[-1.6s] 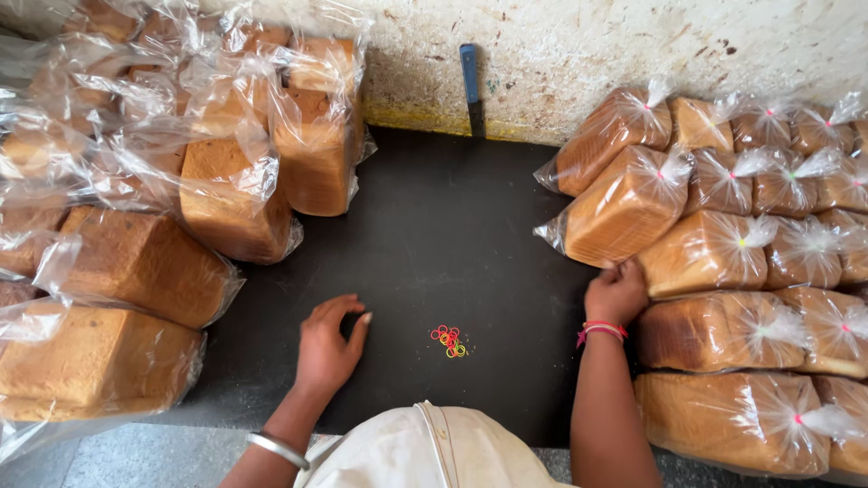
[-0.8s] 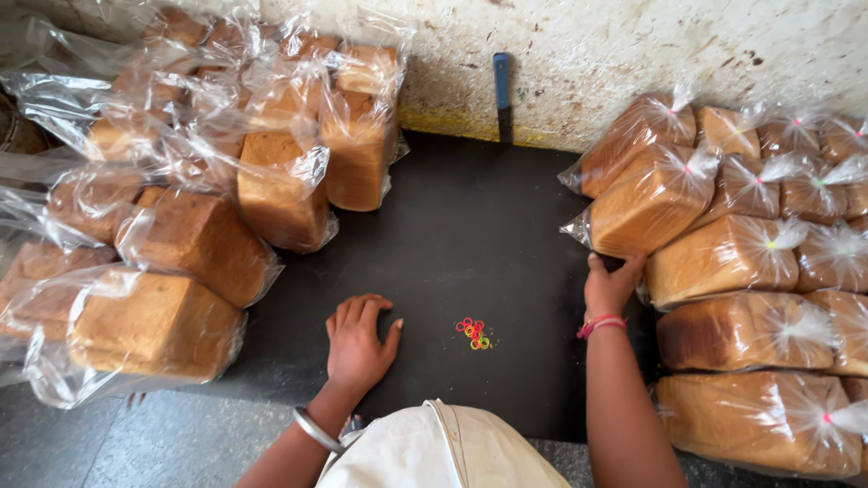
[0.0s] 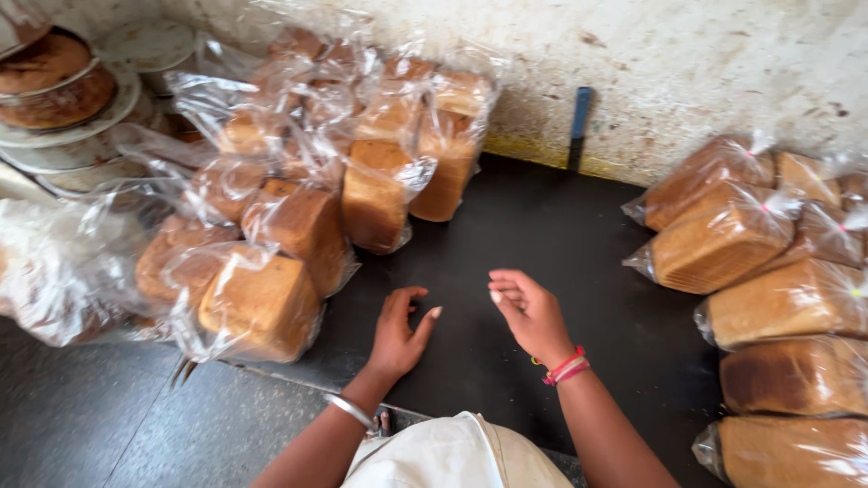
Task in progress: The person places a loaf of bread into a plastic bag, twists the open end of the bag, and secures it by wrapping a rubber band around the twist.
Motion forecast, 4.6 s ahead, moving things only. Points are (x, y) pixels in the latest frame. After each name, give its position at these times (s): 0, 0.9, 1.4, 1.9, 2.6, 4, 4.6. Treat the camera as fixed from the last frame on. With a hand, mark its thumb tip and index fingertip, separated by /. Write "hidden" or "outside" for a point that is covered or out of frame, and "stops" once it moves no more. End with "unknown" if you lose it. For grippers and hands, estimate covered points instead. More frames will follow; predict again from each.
bread loaf in clear plastic bag: (377, 195) (419, 266) (459, 307) (475, 330) (487, 322) stops
yellow rubber band: hidden hidden hidden hidden hidden (586, 324) (530, 338)
left hand: (438, 311)/(423, 291) (454, 349)/(445, 345) (478, 391)/(478, 332) (416, 328)/(422, 310) (400, 315)/(393, 305) (473, 311)/(448, 268) (495, 291)/(490, 273)
right hand: (493, 293)/(493, 267) (455, 296)/(458, 293) (508, 368)/(511, 360) (556, 333)/(561, 318) (558, 354)/(559, 350) (589, 327)/(586, 314) (553, 401)/(552, 393)

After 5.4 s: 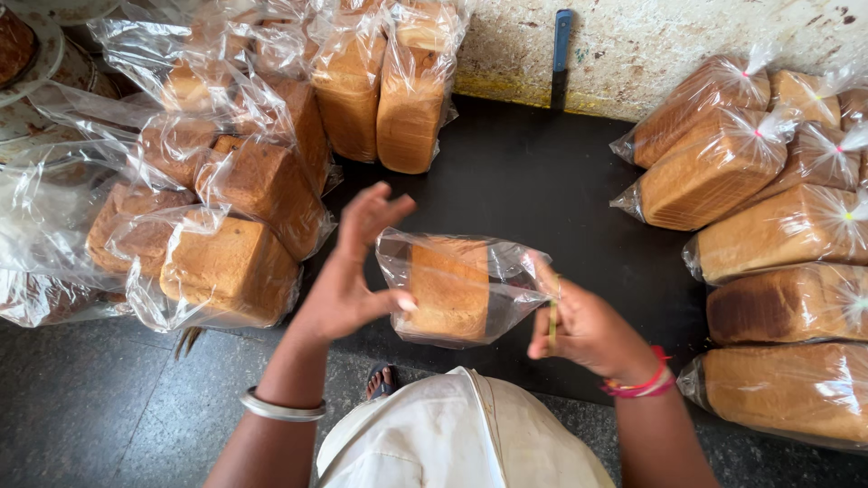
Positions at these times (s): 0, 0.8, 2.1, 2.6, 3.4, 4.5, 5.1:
yellow rubber band: (552, 321) (521, 303) (507, 281) (501, 267) (493, 251) (481, 262) (465, 273)
left hand: (424, 296)/(386, 180) (433, 296)/(430, 251) (433, 290)/(437, 255) (431, 278)/(435, 240) (452, 262)/(444, 230) (445, 278)/(453, 253) (455, 298)/(454, 282)
right hand: (531, 343)/(526, 252) (497, 315)/(499, 260) (477, 299)/(475, 257) (477, 287)/(473, 229) (466, 263)/(459, 233) (455, 296)/(456, 234) (460, 296)/(461, 287)

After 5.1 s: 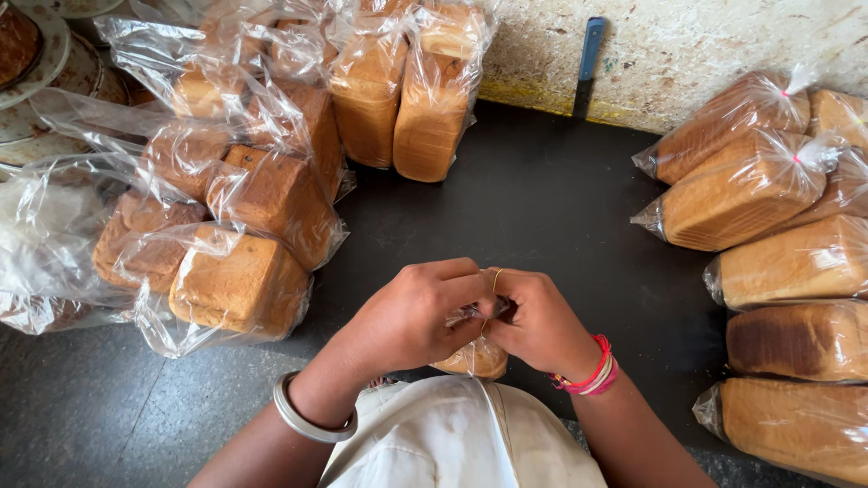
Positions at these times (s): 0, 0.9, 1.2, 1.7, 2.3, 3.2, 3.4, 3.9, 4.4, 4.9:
bread loaf in clear plastic bag: (472, 332) (459, 334) (477, 318) (478, 328) (467, 329) (478, 316) (481, 312) (479, 310) (473, 315) (471, 306)
yellow rubber band: (490, 298) (476, 273) (471, 309) (453, 310) (466, 284) (488, 292) (482, 294) (475, 296) (457, 287) (498, 283)
left hand: (480, 326)/(480, 310) (474, 339)/(434, 301) (422, 423)/(377, 372) (445, 332)/(458, 269) (479, 322)/(489, 268) (483, 328)/(497, 308) (476, 323)/(499, 296) (464, 313)/(436, 339) (424, 273)/(455, 274) (483, 315)/(496, 278)
right hand: (482, 319)/(483, 310) (483, 325)/(474, 313) (509, 301)/(510, 296) (510, 327)/(505, 324) (483, 312)/(487, 306) (491, 324)/(469, 291) (483, 318)/(474, 302) (501, 289)/(507, 273) (501, 305)/(514, 299) (509, 298)/(515, 284)

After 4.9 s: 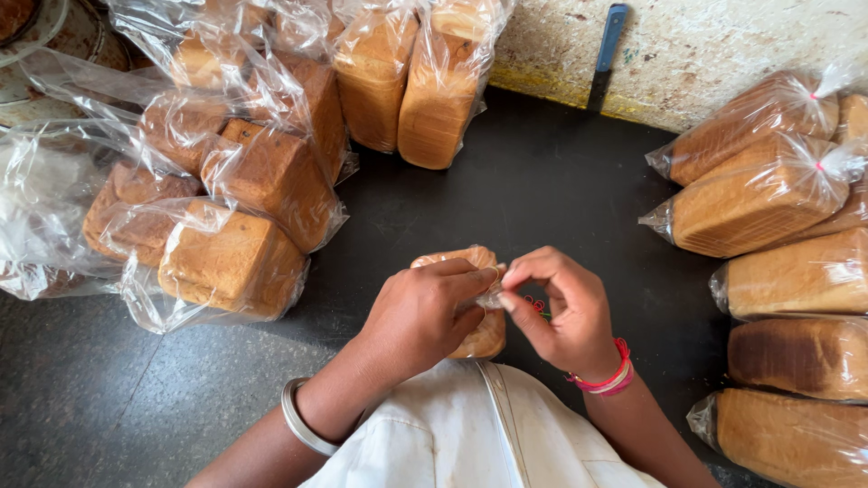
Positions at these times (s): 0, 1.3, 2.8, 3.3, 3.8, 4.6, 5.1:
bread loaf in clear plastic bag: (465, 304) (667, 280) (749, 258) stops
yellow rubber band: (494, 282) (726, 273) (822, 244) stops
yellow-green rubber band: hidden hidden (549, 315) (548, 314) (521, 309) (494, 298) (485, 288)
left hand: (477, 314)/(493, 276) (555, 389)/(563, 280) (444, 291)/(431, 254) (443, 289)/(432, 254) (515, 318)/(514, 274) (488, 302)/(473, 271) (469, 261)/(449, 248)
right hand: (505, 298)/(512, 284) (621, 302)/(722, 294) (551, 324)/(551, 321) (557, 320)/(556, 317) (528, 315)/(519, 313) (508, 311)/(499, 300) (509, 317)/(508, 342)

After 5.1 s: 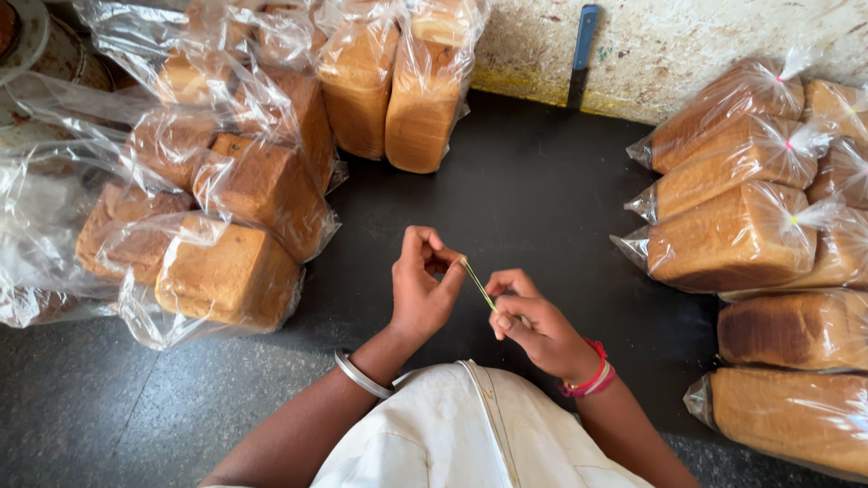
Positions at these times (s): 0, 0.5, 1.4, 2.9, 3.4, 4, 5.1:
bread loaf in clear plastic bag: (422, 108) (422, 108) (434, 109) (419, 346) stops
yellow-green rubber band: (479, 283) (514, 268) (545, 318) (570, 357) (596, 334) (593, 292) (465, 287)
left hand: (462, 259)/(441, 247) (505, 285)/(504, 255) (440, 123)/(424, 118) (408, 373)/(334, 254) (373, 373)/(330, 237) (410, 336)/(393, 294) (402, 315)/(416, 298)
right hand: (504, 310)/(505, 335) (517, 263)/(490, 230) (529, 313)/(515, 274) (537, 339)/(534, 314) (565, 352)/(568, 334) (553, 315)/(552, 241) (443, 315)/(444, 298)

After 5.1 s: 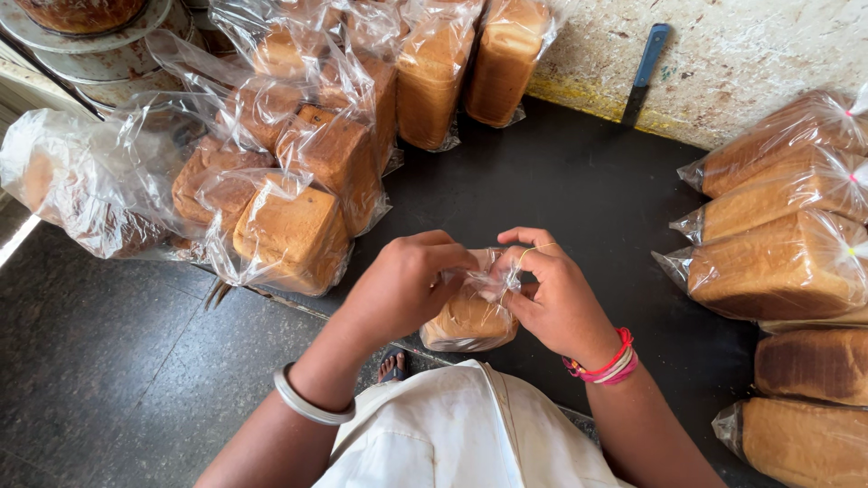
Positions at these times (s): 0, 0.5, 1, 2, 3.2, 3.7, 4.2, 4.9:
yellow-green rubber band: (517, 266) (514, 276) (512, 267) (482, 274) (497, 275) (505, 282) (529, 278) (484, 285)
left hand: (457, 280)/(473, 266) (488, 286)/(486, 265) (495, 296)/(500, 278) (484, 307)/(445, 285) (496, 307)/(510, 233) (476, 268)/(487, 242) (469, 270)/(468, 254) (495, 314)/(478, 287)
right hand: (492, 289)/(496, 273) (495, 303)/(483, 258) (500, 297)/(477, 250) (510, 284)/(501, 273) (511, 283)/(521, 259) (521, 309)/(548, 309) (540, 277)/(516, 254) (508, 280)/(504, 274)

